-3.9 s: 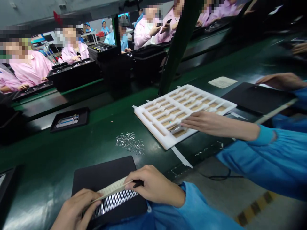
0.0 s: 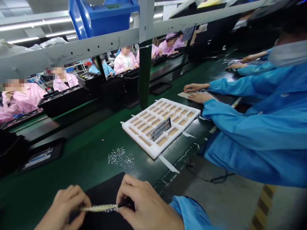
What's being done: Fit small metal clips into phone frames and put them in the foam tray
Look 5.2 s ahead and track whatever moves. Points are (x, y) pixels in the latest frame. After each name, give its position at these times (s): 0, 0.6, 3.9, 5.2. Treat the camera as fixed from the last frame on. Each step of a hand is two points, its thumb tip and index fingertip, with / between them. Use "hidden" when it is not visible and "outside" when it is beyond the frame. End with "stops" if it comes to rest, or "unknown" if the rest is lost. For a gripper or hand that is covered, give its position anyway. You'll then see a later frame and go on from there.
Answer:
cream backing sheet with black adhesive strips: (101, 208) (83, 165) (87, 153) (87, 153)
black tweezers: (125, 204) (167, 204) (141, 178) (125, 180)
silver phone frame with blue strips: (161, 129) (161, 129) (110, 197) (110, 202)
left hand: (83, 199)/(88, 198) (81, 167)/(82, 160) (108, 186)/(114, 183) (112, 186)/(116, 188)
right hand: (118, 207)/(117, 203) (151, 192)/(158, 206) (131, 177)/(129, 178) (117, 183)/(115, 183)

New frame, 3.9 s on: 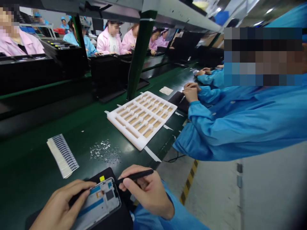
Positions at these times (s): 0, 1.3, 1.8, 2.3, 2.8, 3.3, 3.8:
black tweezers: (134, 176) (113, 180) (114, 187) (115, 192) (115, 187) (123, 179) (129, 184)
silver phone frame with blue strips: (95, 204) (94, 210) (94, 210) (92, 211) (90, 210) (90, 210) (93, 209)
left hand: (91, 191)/(98, 184) (95, 188)/(99, 188) (95, 187)/(97, 189) (91, 188)/(97, 177) (72, 173)/(73, 171) (72, 173)/(71, 176) (78, 185)/(77, 182)
right hand: (123, 177)/(119, 178) (104, 185)/(101, 186) (105, 189)/(99, 187) (106, 192)/(99, 190) (107, 191)/(101, 189) (115, 181)/(110, 178) (124, 181)/(114, 192)

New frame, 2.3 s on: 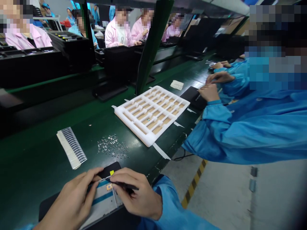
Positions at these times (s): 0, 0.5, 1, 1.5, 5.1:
black tweezers: (123, 185) (123, 180) (132, 173) (139, 178) (144, 163)
silver phone frame with blue strips: (102, 201) (99, 200) (99, 200) (101, 199) (83, 100)
left hand: (99, 180)/(105, 169) (81, 164)/(81, 162) (81, 164)/(80, 166) (88, 175)/(86, 173) (155, 109)/(151, 104)
right hand: (114, 185)/(108, 182) (115, 183)/(110, 181) (124, 174)/(119, 172) (134, 176)/(123, 185) (149, 162)/(134, 159)

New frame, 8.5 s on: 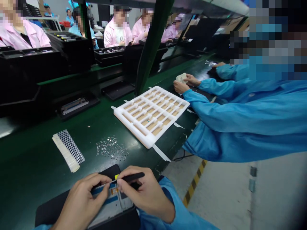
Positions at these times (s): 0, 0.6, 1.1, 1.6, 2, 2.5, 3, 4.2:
cream backing sheet with black adhesive strips: (68, 149) (68, 149) (68, 149) (69, 145) (62, 151) (63, 154) stops
black tweezers: (129, 178) (129, 187) (126, 186) (135, 179) (143, 184) (124, 220) (127, 189) hidden
left hand: (108, 183)/(112, 184) (109, 182)/(112, 180) (96, 180)/(96, 175) (80, 164)/(79, 167) (73, 169)/(82, 165) (93, 203)/(100, 190) (93, 197)/(99, 191) (102, 206)/(110, 187)
right hand: (118, 180)/(116, 184) (119, 188)/(113, 186) (117, 186)/(112, 188) (126, 178)/(121, 179) (138, 182)/(126, 181) (113, 200)/(106, 197) (131, 184)/(119, 184) (124, 194)/(117, 179)

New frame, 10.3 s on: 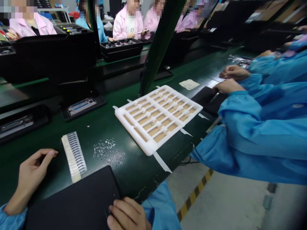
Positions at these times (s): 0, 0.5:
black tweezers: (110, 213) (119, 220)
left hand: (57, 148)/(56, 152) (62, 159)/(57, 162)

